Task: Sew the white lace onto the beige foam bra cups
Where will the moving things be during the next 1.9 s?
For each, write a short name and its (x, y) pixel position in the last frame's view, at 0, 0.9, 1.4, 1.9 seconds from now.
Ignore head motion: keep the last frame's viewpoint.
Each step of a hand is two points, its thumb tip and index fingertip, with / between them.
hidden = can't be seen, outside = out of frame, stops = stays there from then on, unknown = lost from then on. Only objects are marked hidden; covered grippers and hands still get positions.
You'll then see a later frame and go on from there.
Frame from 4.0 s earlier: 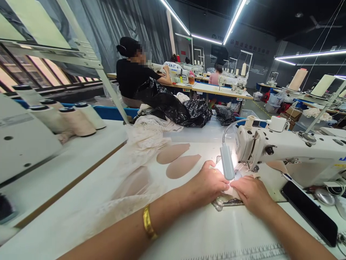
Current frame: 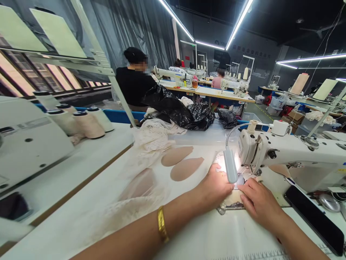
lace-covered beige bra cup: (138, 187) (173, 205) (209, 190) (224, 185)

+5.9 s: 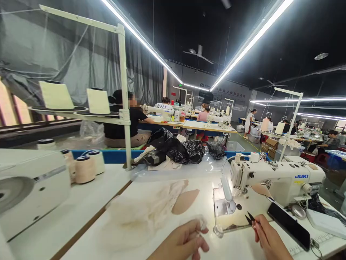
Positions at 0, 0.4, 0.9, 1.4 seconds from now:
red-handled thread snips: (252, 221) (233, 234) (218, 237) (230, 242)
sheer white lace piece: hidden (201, 246) (202, 254) (210, 238)
right hand: (253, 225)/(251, 233) (232, 239)/(230, 234) (222, 242)/(221, 251) (230, 243)/(229, 242)

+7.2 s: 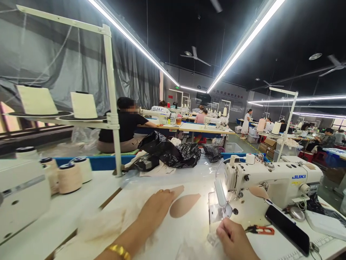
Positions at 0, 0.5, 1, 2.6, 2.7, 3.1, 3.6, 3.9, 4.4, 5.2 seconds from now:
sheer white lace piece: (204, 242) (206, 245) outside (203, 258) (204, 259) (205, 243) (202, 242) (213, 252) (211, 245) (214, 231)
beige foam bra cup: (172, 194) (173, 193) (209, 244) (168, 200) (167, 200) (165, 196) stops
beige foam bra cup: (184, 205) (184, 205) (184, 205) (184, 205) (184, 205) (190, 202) (200, 224) (212, 249) (213, 235) (215, 225)
left hand: (171, 196)/(175, 201) (178, 187)/(175, 189) unknown
right hand: (218, 228)/(223, 238) (219, 224)/(224, 234) (231, 214)/(225, 226) (220, 234)/(223, 243) (216, 236)/(222, 245) (214, 234)/(219, 239) (218, 225)/(221, 236) (216, 235)/(220, 239) (222, 232)/(221, 234) (223, 223)/(221, 234)

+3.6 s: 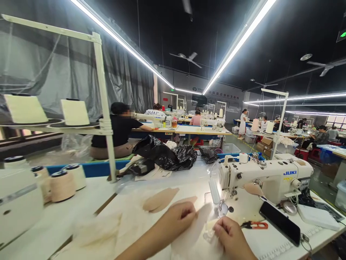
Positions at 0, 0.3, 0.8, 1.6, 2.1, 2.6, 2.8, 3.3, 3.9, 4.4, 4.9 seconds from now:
sheer white lace piece: (199, 242) (209, 250) (207, 243) (211, 231) (215, 231) stops
beige foam bra cup: (196, 224) (207, 247) (207, 233) (211, 224) (214, 226) (212, 226) (212, 227) (213, 226) stops
left hand: (193, 214)/(188, 223) (204, 237)/(202, 240) (194, 232)/(193, 232) (202, 229)/(200, 239) (208, 234)/(205, 241) (202, 229)/(202, 235) (204, 231)/(204, 239) (205, 234)/(204, 238) (207, 231)/(206, 236) (212, 232)/(210, 237) (209, 228)/(209, 231)
right hand: (214, 224)/(218, 235) (212, 234)/(216, 238) (217, 230)/(216, 232) (219, 222)/(218, 233) (223, 224)/(218, 235) (221, 225)/(218, 235) (222, 225)/(219, 234) (225, 227)/(215, 231) (228, 227)/(222, 233) (230, 230)/(223, 239) (229, 231)/(221, 240)

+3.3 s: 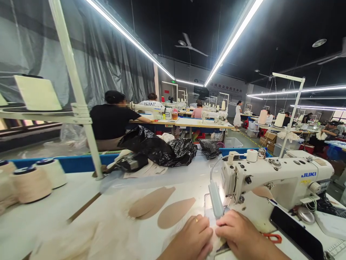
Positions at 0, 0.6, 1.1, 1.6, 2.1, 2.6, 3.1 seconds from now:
left hand: (205, 241)/(204, 247) (207, 239)/(206, 245) (213, 242)/(211, 248) (210, 238)/(210, 241) (211, 244)/(214, 243) (212, 244)/(211, 250) (216, 241)/(216, 243)
right hand: (229, 234)/(217, 240) (232, 233)/(225, 241) (234, 240)/(227, 250) (234, 242)/(224, 253) (235, 243)/(226, 256) (235, 241)/(227, 252) (235, 239)/(229, 250)

